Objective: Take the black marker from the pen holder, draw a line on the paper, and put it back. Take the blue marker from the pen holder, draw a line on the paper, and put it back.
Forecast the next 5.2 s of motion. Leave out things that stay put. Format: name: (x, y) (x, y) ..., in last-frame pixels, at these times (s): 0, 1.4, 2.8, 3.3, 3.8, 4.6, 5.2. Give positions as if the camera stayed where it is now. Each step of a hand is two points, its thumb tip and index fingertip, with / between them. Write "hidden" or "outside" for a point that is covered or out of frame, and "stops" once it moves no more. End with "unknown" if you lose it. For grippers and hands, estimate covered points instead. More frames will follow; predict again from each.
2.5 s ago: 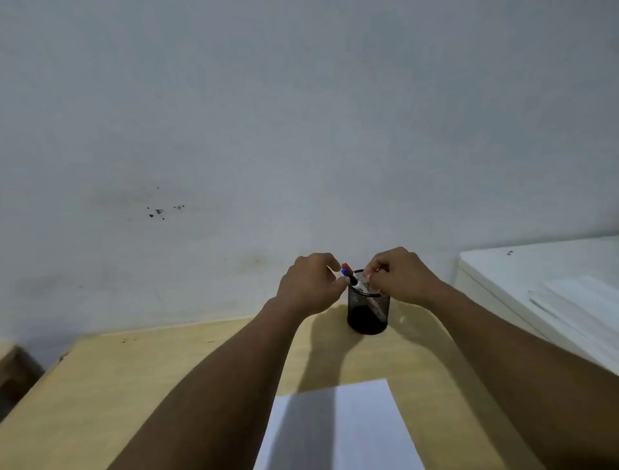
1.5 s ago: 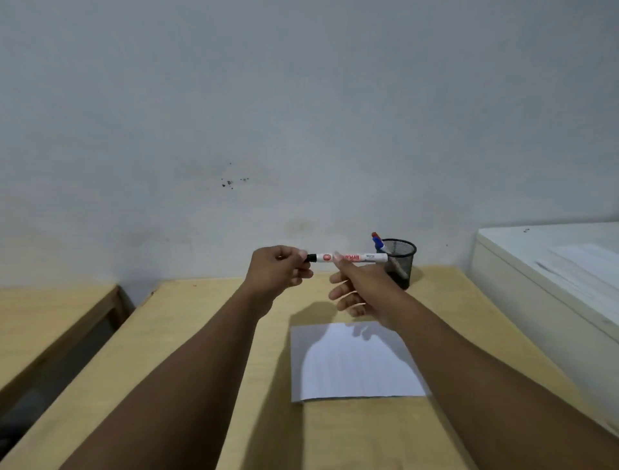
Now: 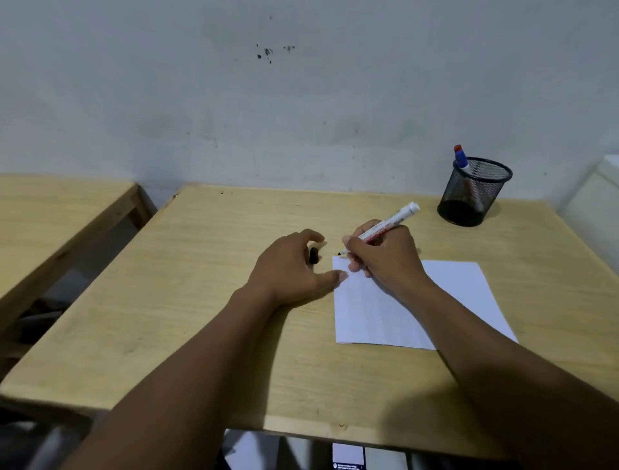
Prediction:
black marker with white barrel: (381, 228) (461, 133) (486, 176) (476, 188) stops
blue marker with white barrel: (470, 180) (470, 180) (470, 180) (476, 184) (465, 127) (341, 160) (388, 179)
black marker cap: (314, 255) (378, 142) hidden (472, 167) stops
blue marker cap: (461, 159) (461, 159) (461, 159) (468, 163) (459, 92) (300, 174) (298, 237)
left hand: (344, 272)/(324, 236) (378, 135)/(379, 145) (484, 146)/(474, 145) (463, 163)/(469, 155) (467, 96)/(459, 100) (300, 171)/(307, 182) (308, 236)/(292, 248)
right hand: (346, 238)/(353, 244) (431, 134)/(423, 143) (516, 161)/(520, 169) (505, 162)/(500, 170) (505, 142)/(494, 149) (343, 149)/(348, 151) (366, 187)/(358, 185)

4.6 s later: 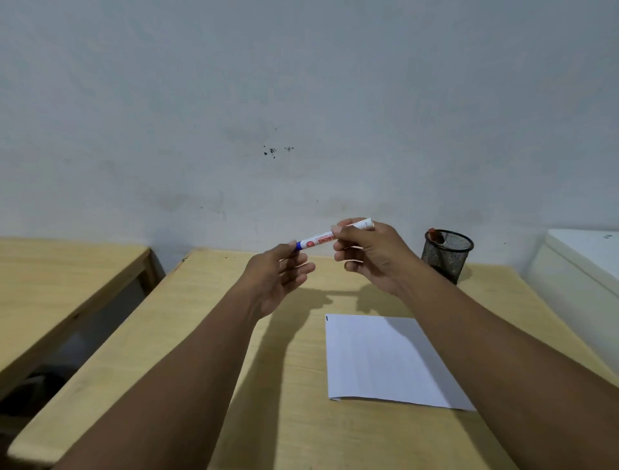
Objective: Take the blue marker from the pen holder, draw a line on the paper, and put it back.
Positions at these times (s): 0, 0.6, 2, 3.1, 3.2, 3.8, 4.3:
blue marker with white barrel: (331, 235) (369, 250) (375, 291) (440, 216) (439, 215) (432, 214) (447, 237)
blue marker cap: (297, 246) (295, 299) (311, 312) (374, 220) (381, 219) (408, 205) (434, 218)
left hand: (297, 244)/(303, 253) (304, 298)/(289, 309) (326, 323)/(311, 311) (372, 219)/(372, 224) (377, 217)/(378, 222) (404, 198)/(402, 206) (440, 220)/(436, 217)
right hand: (331, 229)/(336, 230) (351, 258)/(345, 256) (349, 299)/(348, 300) (419, 214)/(411, 216) (416, 214)/(409, 215) (451, 237)/(461, 245) (479, 230)/(477, 236)

